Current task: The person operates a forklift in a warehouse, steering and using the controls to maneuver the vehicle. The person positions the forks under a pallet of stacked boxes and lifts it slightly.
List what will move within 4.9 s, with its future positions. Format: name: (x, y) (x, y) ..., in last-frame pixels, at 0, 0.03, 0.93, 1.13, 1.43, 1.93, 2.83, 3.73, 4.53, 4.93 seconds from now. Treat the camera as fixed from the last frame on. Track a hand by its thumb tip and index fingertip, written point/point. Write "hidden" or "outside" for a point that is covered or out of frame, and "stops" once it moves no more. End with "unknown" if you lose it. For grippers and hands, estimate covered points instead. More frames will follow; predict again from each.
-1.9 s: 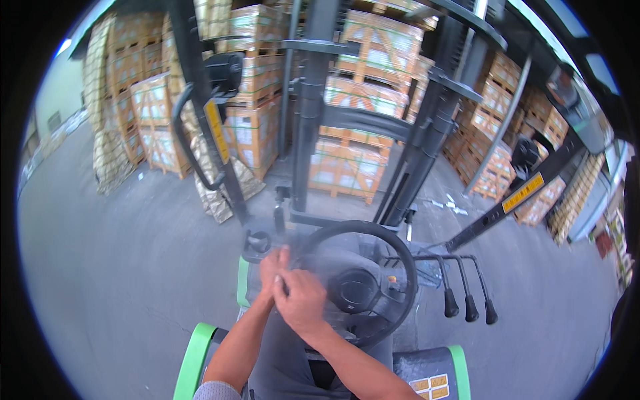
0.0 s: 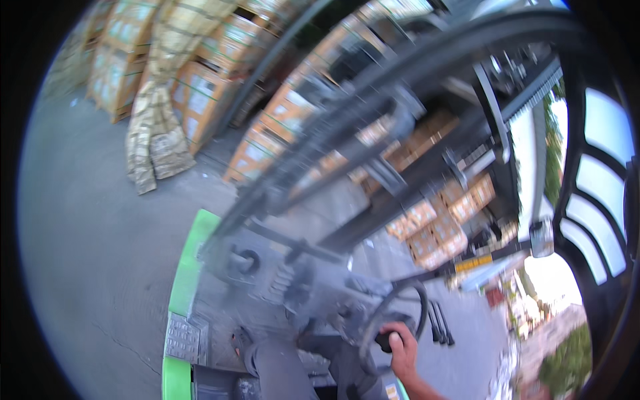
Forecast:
long black hydraulic lever: (449, 336) (449, 336) (454, 312) (455, 311) (455, 315) (443, 339) (429, 359) (441, 338) (449, 316) (449, 313)
right hand: (396, 332)/(389, 330) (400, 333)/(391, 331) (458, 311)/(453, 315) (459, 309)/(454, 313) (459, 313)/(453, 317) (450, 335)/(442, 339) (437, 354)/(429, 357) (449, 335)/(441, 339) (457, 313)/(450, 318) (457, 310)/(450, 315)

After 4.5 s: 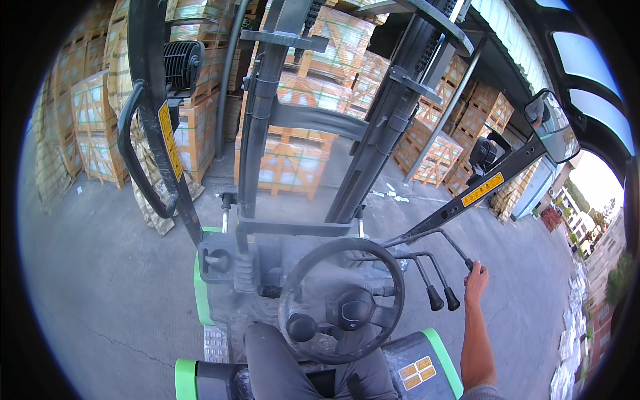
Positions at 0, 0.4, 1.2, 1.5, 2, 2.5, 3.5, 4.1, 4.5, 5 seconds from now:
black steering wheel with spinner knob: (345, 304) (345, 304) (345, 304) (345, 304) (345, 304) (331, 310) hidden (386, 266) (353, 301) (335, 306)
long black hydraulic lever: (471, 266) (471, 263) (470, 270) (468, 291) (459, 297) stops
right hand: (478, 261)/(472, 268) (478, 257)/(472, 265) (477, 265)/(471, 272) (473, 287)/(467, 293) (433, 305)/(442, 293) (324, 363)/(326, 344) (274, 314)/(287, 288) (391, 219)/(396, 211) (394, 302)/(399, 300) (344, 359)/(349, 356)

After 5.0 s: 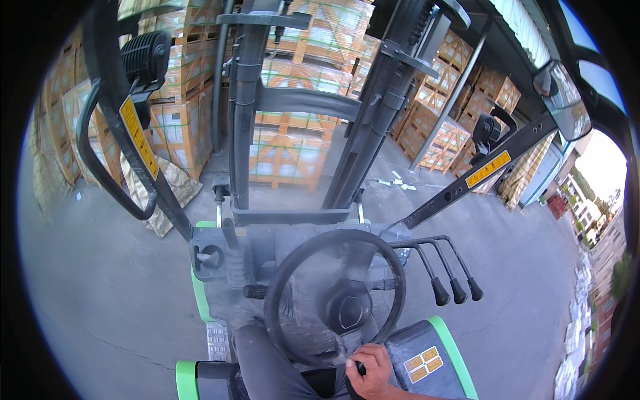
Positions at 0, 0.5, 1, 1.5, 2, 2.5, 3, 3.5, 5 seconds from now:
black steering wheel with spinner knob: (340, 301) (323, 298) (309, 296) (309, 300) (319, 299) (327, 298) (329, 298) (327, 299) (332, 295)
black forward/reverse shift stalk: (255, 291) (257, 296) (269, 312) (279, 316) (272, 316) (253, 317) (253, 318) (248, 314) (244, 309)
left hand: outside (219, 293)/(230, 288) (227, 283)/(229, 298) (233, 295)/(232, 311) (234, 299)/(241, 303) (238, 294)/(243, 297) (240, 295)/(245, 300) (237, 290)/(242, 296) (245, 279)/(250, 290)
right hand: (349, 360)/(354, 359) (342, 359)/(351, 356) (336, 360)/(346, 357) (350, 354)/(359, 350) (388, 294)/(396, 292) (395, 273)/(399, 272) (395, 273)/(400, 270) (394, 277)/(399, 274) (396, 283)/(401, 278)

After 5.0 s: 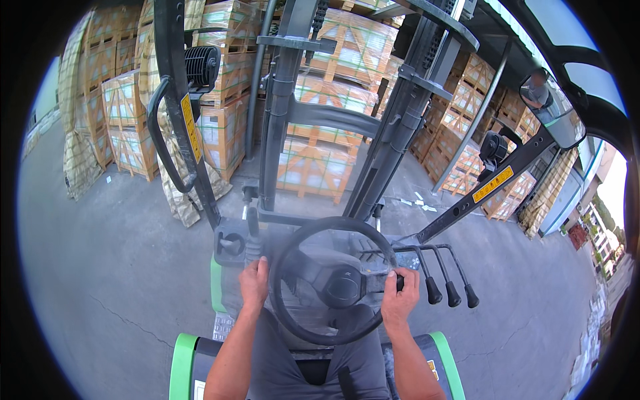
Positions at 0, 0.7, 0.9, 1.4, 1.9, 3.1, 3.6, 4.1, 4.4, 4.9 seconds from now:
long black hydraulic lever: (471, 296) (471, 296) (471, 296) (471, 296) (471, 296) (464, 312) stops
right hand: (392, 274)/(397, 270) (391, 271)/(397, 268) (388, 272)/(394, 270) (387, 279)/(392, 277) (401, 289)/(405, 282) (468, 314)/(466, 311) stops

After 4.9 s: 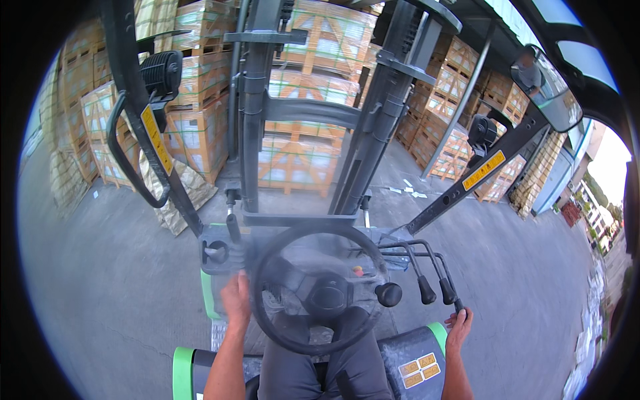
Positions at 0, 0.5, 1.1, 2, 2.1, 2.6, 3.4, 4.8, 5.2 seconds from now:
long black hydraulic lever: (459, 307) (473, 280) (468, 296) (475, 282) (475, 283) (479, 274) hidden (463, 291) (463, 291)
left hand: (241, 272)/(246, 282) (252, 268)/(258, 279) (254, 268)/(258, 282) (260, 268)/(262, 280) (260, 269)/(263, 279) (262, 269)/(266, 277) (200, 397)/(185, 392) (186, 389)/(173, 384) (202, 391)/(184, 380)
right hand: (464, 311)/(462, 308) (468, 288)/(472, 280) (466, 297)/(469, 291) (478, 285)/(477, 284) (478, 286)/(477, 284) (482, 273)/(481, 271) (475, 264)/(475, 270) (444, 302)/(450, 294) (427, 298)/(432, 290)

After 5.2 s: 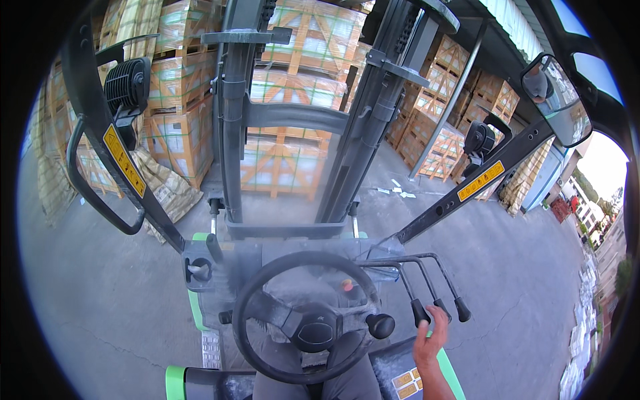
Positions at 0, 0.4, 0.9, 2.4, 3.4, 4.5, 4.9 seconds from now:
short black hydraulic lever: (420, 313) (424, 284) (424, 282) hidden (431, 307) (453, 309) (453, 309)
left hand: outside/(182, 398) outside/(183, 398) outside/(182, 399) outside outside (238, 340)/(228, 336) (329, 343)/(316, 340)
right hand: (425, 320)/(431, 311) (423, 285)/(427, 279) (424, 281)/(427, 276) (455, 296)/(465, 272) (441, 303)/(440, 303) (447, 396)/(452, 397) outside

